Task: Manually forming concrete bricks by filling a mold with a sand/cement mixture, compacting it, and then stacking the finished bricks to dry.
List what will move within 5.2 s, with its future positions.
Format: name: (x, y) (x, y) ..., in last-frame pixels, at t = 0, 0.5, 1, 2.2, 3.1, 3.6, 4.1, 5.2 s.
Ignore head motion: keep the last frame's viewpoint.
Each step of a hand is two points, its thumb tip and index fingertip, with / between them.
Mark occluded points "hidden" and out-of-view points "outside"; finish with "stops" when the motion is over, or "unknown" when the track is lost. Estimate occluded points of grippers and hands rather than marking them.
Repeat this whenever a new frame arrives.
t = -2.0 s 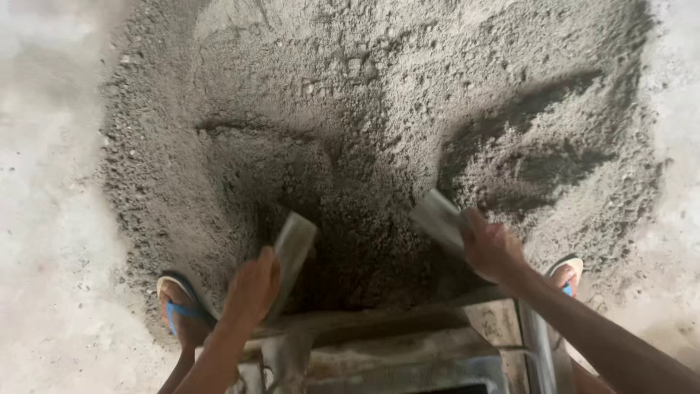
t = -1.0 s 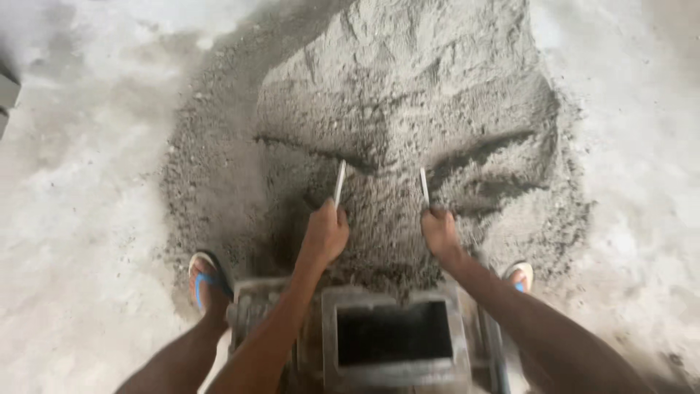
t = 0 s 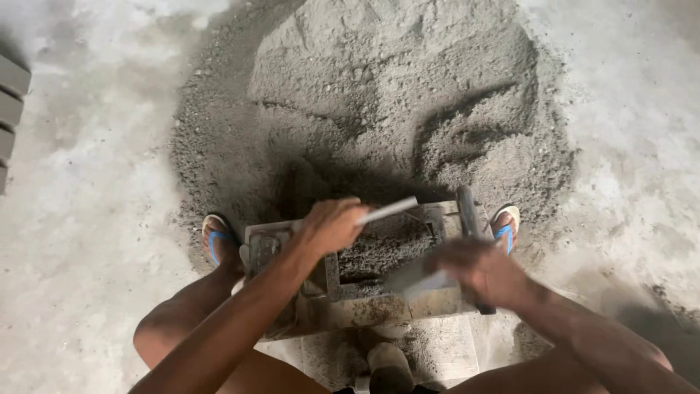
narrow metal scraper plate: (383, 212) (309, 219) (310, 203) (375, 215) (390, 244) (295, 247) (364, 168) hidden
narrow metal scraper plate: (421, 279) (411, 185) (363, 197) (410, 248) (391, 271) (490, 266) (411, 163) hidden
left hand: (361, 226)/(364, 224) (322, 252)/(317, 256) (325, 236)/(308, 225) (349, 236)/(359, 215) (365, 252)/(381, 239) (296, 268)/(291, 273) (352, 193)/(347, 185) outside
right hand: (441, 267)/(429, 269) (416, 173)/(410, 173) (379, 197)/(380, 191) (448, 256)/(436, 254) (415, 262)/(421, 263) (493, 274)/(500, 290) (422, 176)/(417, 151) outside

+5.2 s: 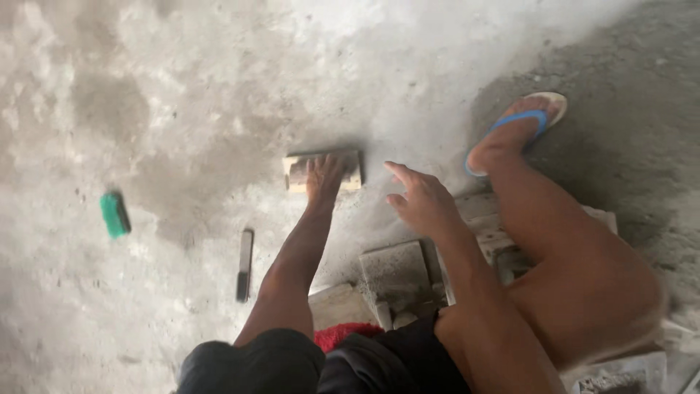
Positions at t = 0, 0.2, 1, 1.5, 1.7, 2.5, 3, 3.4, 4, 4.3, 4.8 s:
wooden tamper block with handle: (323, 172) (405, 170) outside outside outside outside outside outside outside outside (381, 194)
left hand: (339, 178)/(341, 164) (392, 183)/(391, 146) outside outside outside outside outside outside outside outside (387, 211)/(404, 171)
right hand: (395, 195)/(389, 163) (586, 231)/(585, 211) outside outside outside outside outside outside outside outside (406, 224)/(426, 190)

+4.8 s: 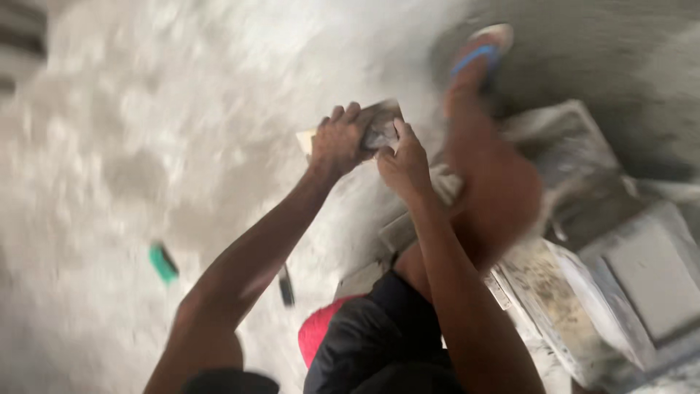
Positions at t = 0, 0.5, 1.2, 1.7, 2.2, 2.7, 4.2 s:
wooden tamper block with handle: (355, 131) (340, 168) stops
left hand: (374, 157)/(375, 117) (501, 115)/(487, 82) outside outside outside outside outside
right hand: (389, 155)/(399, 125) (553, 187)/(561, 142) outside outside outside/(444, 393) outside (697, 302)/outside

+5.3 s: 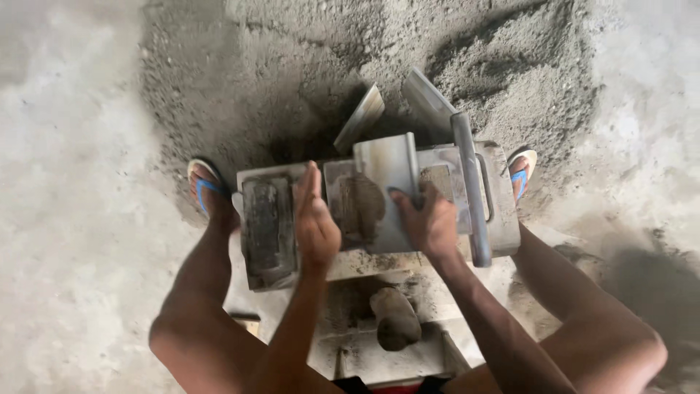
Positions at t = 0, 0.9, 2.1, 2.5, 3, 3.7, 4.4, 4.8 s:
wide aluminum scoop plate: (387, 193) (453, 161) (541, 368) (695, 367) (486, 204) (365, 207) outside (687, 331)
left hand: (316, 202)/(317, 170) (358, 195)/(357, 168) outside (690, 279)/(695, 258) (344, 188)/(339, 162) (287, 182)/(286, 148) outside (676, 294)/(673, 281)
right hand: (384, 195)/(408, 192) (454, 164)/(478, 154) (554, 373)/(551, 379) outside (495, 210)/(507, 198) (368, 207)/(405, 174) outside (681, 326)/outside

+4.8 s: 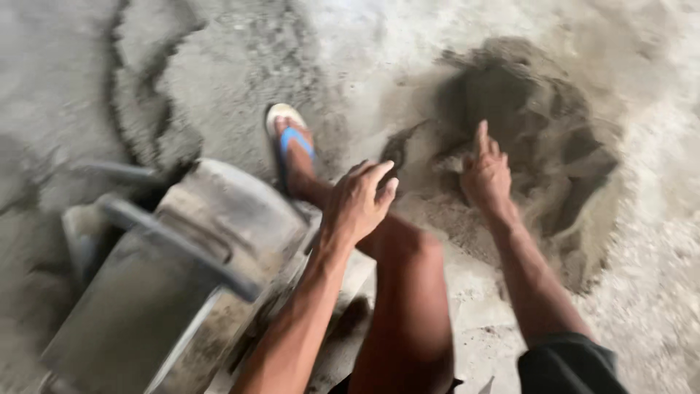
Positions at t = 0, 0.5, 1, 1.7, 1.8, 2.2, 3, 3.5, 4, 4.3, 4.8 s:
rectangular steel brick mold with handles: (131, 317) (131, 317) (131, 317) (131, 317) (131, 317) (131, 317) (131, 317) (131, 317) (131, 317) (131, 317) (176, 300)
steel pipe: (180, 248) (180, 248) (180, 248) (196, 247) (199, 246) (230, 283) (133, 360) (156, 379) (186, 350) (190, 354) (241, 237)
wide aluminum scoop plate: (468, 164) (483, 190) stops
dark metal press plate with handle: outside outside outside (142, 316) (142, 316) (145, 307) (146, 310) (156, 305) (154, 304) (155, 301) (171, 304)
left hand: (395, 180)/(395, 163) (41, 367)/(40, 356) outside (144, 333)/(110, 321) (145, 332)/(110, 321) (148, 317)/(115, 308) (144, 368)/(70, 344) (148, 366)/(78, 344) (146, 367)/(74, 347) (147, 369)/(74, 346) (64, 374)/(87, 365)
right hand: (468, 160)/(483, 122) (87, 364)/(81, 354) outside/(49, 390) (212, 253)/(227, 243) (218, 250)/(230, 241) (228, 281)/(228, 253) (97, 384)/(132, 357) (71, 384)/(129, 381) (141, 352)/(140, 323) (181, 344)/(142, 356) (218, 233)/(223, 222)

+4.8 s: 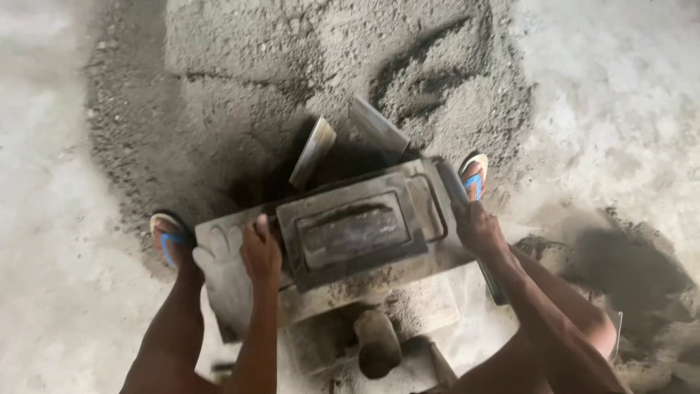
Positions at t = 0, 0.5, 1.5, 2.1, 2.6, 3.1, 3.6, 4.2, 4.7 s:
rectangular steel brick mold with handles: (350, 232) (349, 227) (394, 363) (384, 335) (376, 346) stops
steel pipe: (471, 230) (446, 221) stops
dark metal press plate with handle: (351, 232) (348, 228) (396, 369) outside (406, 375) (337, 359) (222, 308) (239, 302) (239, 302)
freshly molded concrete brick: hidden hidden hidden (394, 372) (394, 372) (394, 372) (394, 372) (387, 358) (379, 319)
left hand: (261, 222)/(260, 227) (255, 217)/(261, 228) (298, 343)/(307, 364) (314, 340)/(318, 344) outside/(400, 371) (362, 369)/(328, 342) (249, 294)/(212, 298) (311, 370)/(324, 357) (275, 335)/(280, 319)
right hand: (458, 215)/(462, 210) (415, 176)/(411, 176) (460, 284)/(438, 296) (444, 302)/(433, 309) outside/(449, 366) (379, 359)/(358, 328) (244, 288)/(223, 258) (431, 325)/(424, 328) (428, 281)/(415, 284)

